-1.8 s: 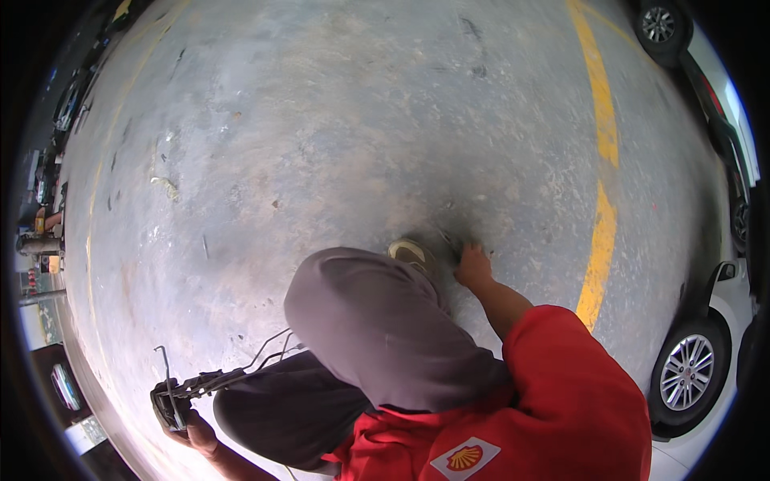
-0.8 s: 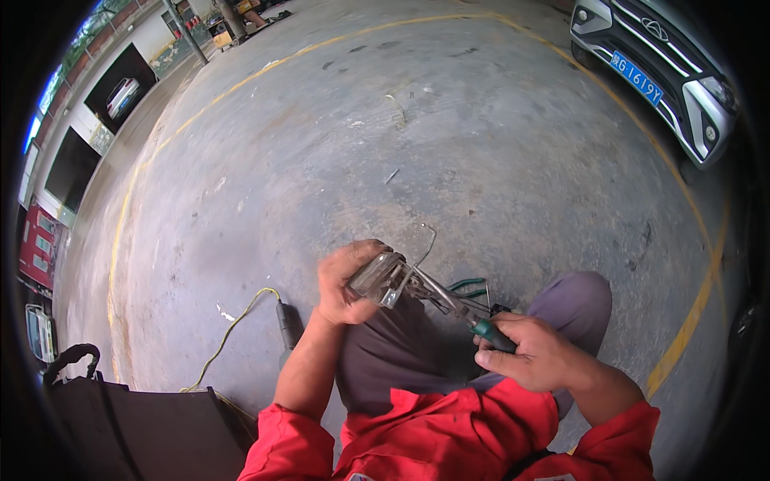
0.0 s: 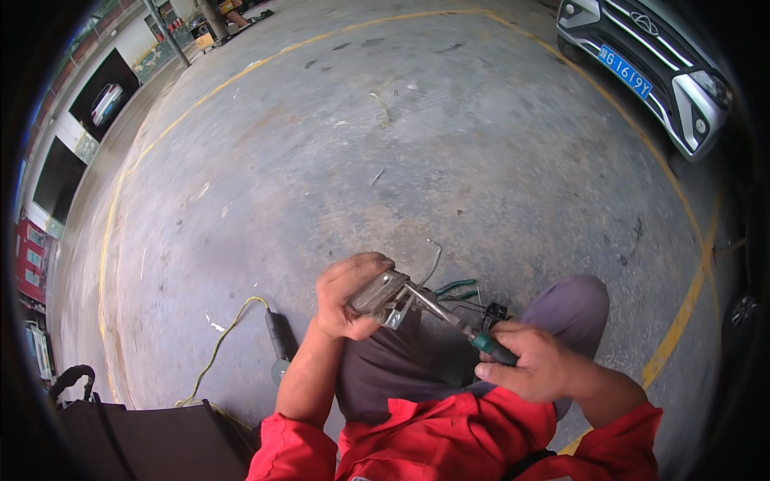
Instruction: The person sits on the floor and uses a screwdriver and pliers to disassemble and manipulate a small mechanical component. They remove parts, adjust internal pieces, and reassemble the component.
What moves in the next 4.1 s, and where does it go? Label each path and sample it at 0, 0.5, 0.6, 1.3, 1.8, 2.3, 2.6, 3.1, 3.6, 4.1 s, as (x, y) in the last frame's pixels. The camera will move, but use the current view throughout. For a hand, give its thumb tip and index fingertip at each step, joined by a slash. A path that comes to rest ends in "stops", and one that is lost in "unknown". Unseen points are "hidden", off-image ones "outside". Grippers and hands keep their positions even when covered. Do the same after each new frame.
metal door latch mechanism with rods: (384, 296) (390, 296) (391, 298) (393, 300) (397, 297) (402, 297) (402, 296) (404, 299) stops
green-handled long-nose pliers: (467, 331) (463, 336) (467, 335) (472, 339) (465, 345) (467, 339) (471, 334) (483, 348) (484, 342) (467, 334)
left hand: (384, 315)/(384, 266) (391, 307)/(393, 267) (391, 308)/(394, 269) (393, 309)/(398, 271) (395, 305)/(400, 270) (401, 306)/(405, 267) stops
right hand: (483, 373)/(491, 363) (467, 375)/(480, 371) (473, 367)/(487, 365) (481, 375)/(499, 374) (464, 382)/(479, 382) (466, 364)/(482, 363) (474, 366)/(483, 361) (496, 384)/(497, 381) (491, 380)/(495, 378) (468, 366)/(475, 360)

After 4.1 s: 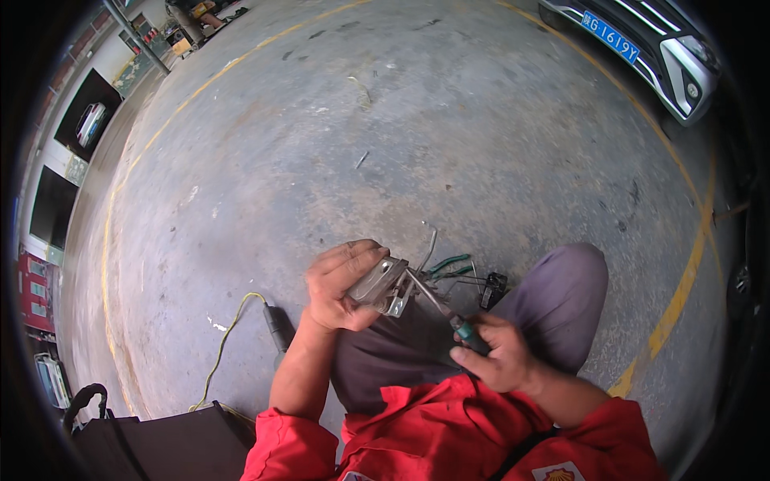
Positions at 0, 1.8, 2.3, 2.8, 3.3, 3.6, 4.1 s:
metal door latch mechanism with rods: (384, 285) (389, 256) (391, 253) (396, 251) (394, 252) (364, 249) (368, 251)
green-handled long-nose pliers: (452, 317) (464, 305) (467, 292) (474, 302) (532, 288) (584, 311) (542, 332)
left hand: (380, 293)/(382, 253) (382, 272)/(382, 232) (384, 272)/(381, 230) (387, 273)/(384, 229) (384, 270)/(378, 229) (374, 258)/(362, 219) (387, 249)/(363, 218)
right hand: (455, 352)/(463, 345) (463, 339)/(474, 333) (475, 322)/(487, 316) (472, 337)/(479, 334) (528, 325)/(534, 323) (573, 314)/(577, 320) (547, 324)/(554, 328)

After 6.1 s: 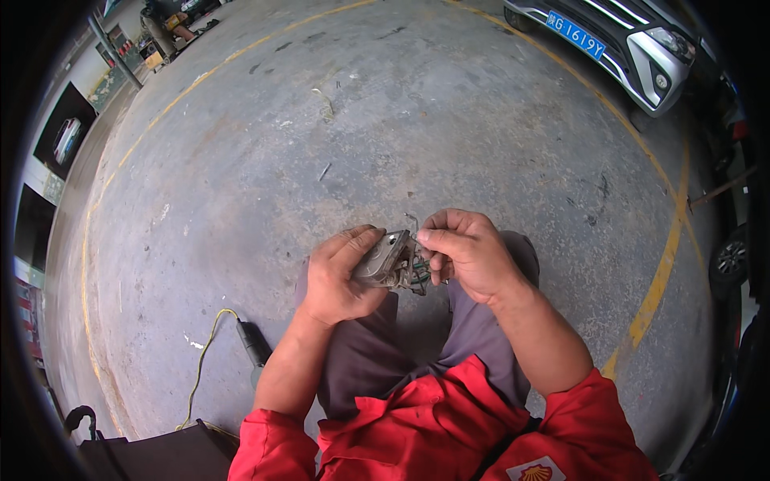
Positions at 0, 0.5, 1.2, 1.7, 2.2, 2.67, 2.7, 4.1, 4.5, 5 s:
metal door latch mechanism with rods: (389, 259) (394, 264) (394, 258) (397, 265) (400, 273) (397, 294) (397, 295) (395, 288) (404, 270) (404, 267)
small metal coil spring: (415, 239) (416, 241) (415, 238) (423, 251) (430, 265) (426, 288) (425, 289) hidden (424, 253) (443, 265)
left hand: (378, 279)/(377, 232) (384, 278)/(387, 237) (386, 273)/(386, 233) (388, 274)/(390, 238) (390, 282)/(394, 244) (393, 295)/(397, 264) (392, 296)/(397, 266) (390, 318)/(418, 267) (415, 306)/(422, 252) (416, 301)/(417, 249)
right hand: (421, 231)/(422, 236) (423, 233)/(427, 237) (419, 232)/(426, 231) (421, 247)/(427, 251) (434, 254)/(440, 254) (427, 292)/(434, 287) (426, 294)/(433, 290) (412, 287)/(425, 282) (423, 259)/(430, 255) (455, 260)/(457, 259)

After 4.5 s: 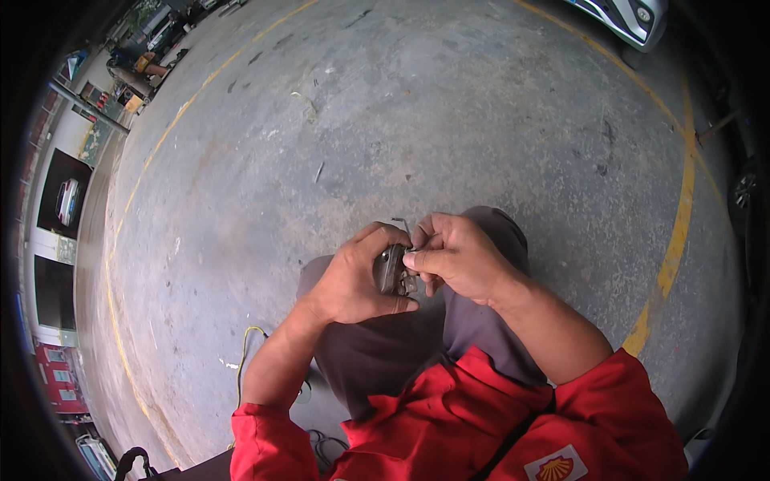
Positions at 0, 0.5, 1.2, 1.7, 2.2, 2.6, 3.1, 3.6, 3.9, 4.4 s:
metal door latch mechanism with rods: (392, 271) (392, 267) (388, 267) (394, 263) (397, 272) (357, 248) (373, 253) (370, 257) stops
green-handled long-nose pliers: hidden hidden hidden hidden hidden (565, 273) (529, 305) (529, 308) (535, 312) (536, 277)
small metal coil spring: (409, 250) (431, 260) hidden hidden (405, 249) hidden hidden hidden hidden hidden
left hand: (411, 304)/(407, 249) (411, 299)/(401, 246) (411, 295)/(396, 242) (414, 290)/(400, 236) (385, 258)/(400, 239) (362, 228)/(369, 225) (369, 230)/(369, 229) (369, 232)/(369, 231) (370, 230)/(372, 230) (367, 233)/(380, 231)
right hand: (408, 257)/(416, 250) (442, 252)/(445, 250) (399, 249)/(402, 262) (406, 236)/(416, 254) (403, 237)/(412, 252) (421, 246)/(413, 254) (520, 315)/(536, 306) (522, 318)/(525, 322) (533, 323)/(535, 326) (545, 315)/(542, 303)

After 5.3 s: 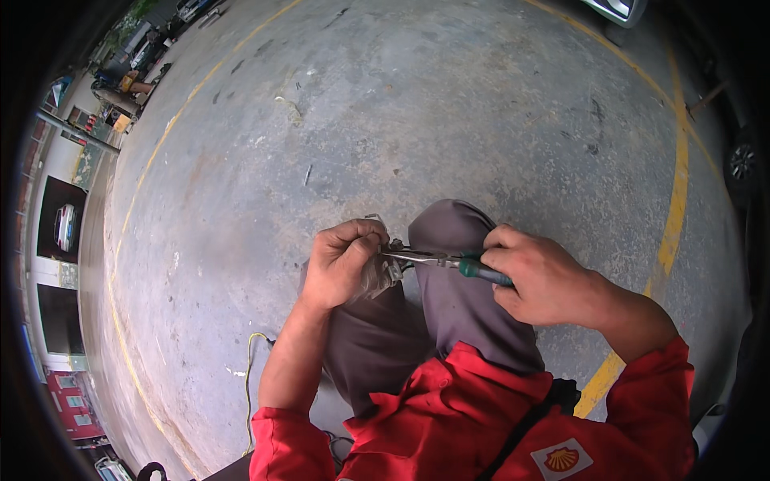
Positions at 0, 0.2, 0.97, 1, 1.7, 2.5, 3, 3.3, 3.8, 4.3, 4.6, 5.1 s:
metal door latch mechanism with rods: (379, 267) (377, 268) (385, 275) (387, 279) (393, 280) (393, 274) (395, 274) (394, 274) (398, 278) stops
green-handled long-nose pliers: (455, 261) (452, 262) (475, 272) (475, 277) (484, 287) (470, 290) (460, 302) (462, 307) (467, 324) (475, 307) (480, 295) (478, 282)
small metal coil spring: (395, 245) (393, 246) (399, 256) (399, 260) (407, 267) (402, 261) (404, 262) (404, 260) (413, 266) stops
left hand: (370, 239)/(386, 240) (369, 239)/(385, 241) (393, 293)/(401, 249) (395, 302)/(404, 253) (404, 307)/(406, 259) (404, 302)/(404, 255) (408, 299)/(406, 254) (408, 299)/(404, 252) (411, 299)/(411, 257) stops
right hand: (504, 288)/(486, 266) (502, 288)/(484, 264) (507, 296)/(514, 280) (509, 298)/(515, 282) (524, 304)/(523, 292) (513, 314)/(513, 303) (485, 339)/(491, 326) (483, 341)/(492, 331) (486, 362)/(481, 353) (499, 342)/(503, 321) (508, 331)/(525, 323) (525, 306)/(538, 287)

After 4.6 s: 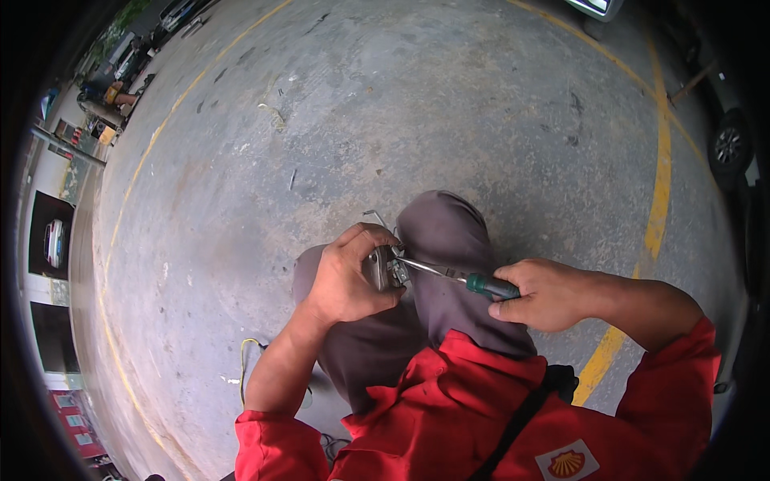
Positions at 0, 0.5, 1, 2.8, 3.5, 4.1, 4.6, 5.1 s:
metal door latch mechanism with rods: (385, 268) (387, 266) (393, 265) (398, 261) (374, 272) (375, 285) (364, 276) (367, 275)
green-handled long-nose pliers: (463, 278) (460, 264) (467, 225) (467, 224) (464, 245) (458, 246) (455, 241) (460, 240)
small metal coil spring: (396, 253) (395, 251) (401, 253) (408, 246) (389, 260) (388, 270) (385, 258) (387, 254)
left hand: (398, 289)/(396, 246) (399, 286)/(395, 245) (399, 287)/(397, 245) (405, 283)/(400, 241) (385, 299)/(388, 249) (386, 307)/(370, 247) (384, 300)/(366, 237) (387, 299)/(367, 236)
right hand: (493, 313)/(510, 306) (508, 287)/(520, 269) (547, 207)/(535, 202) (539, 226)/(525, 208) (529, 231)/(508, 224) (521, 222)/(500, 215) (520, 225)/(490, 214) (522, 229)/(490, 215)

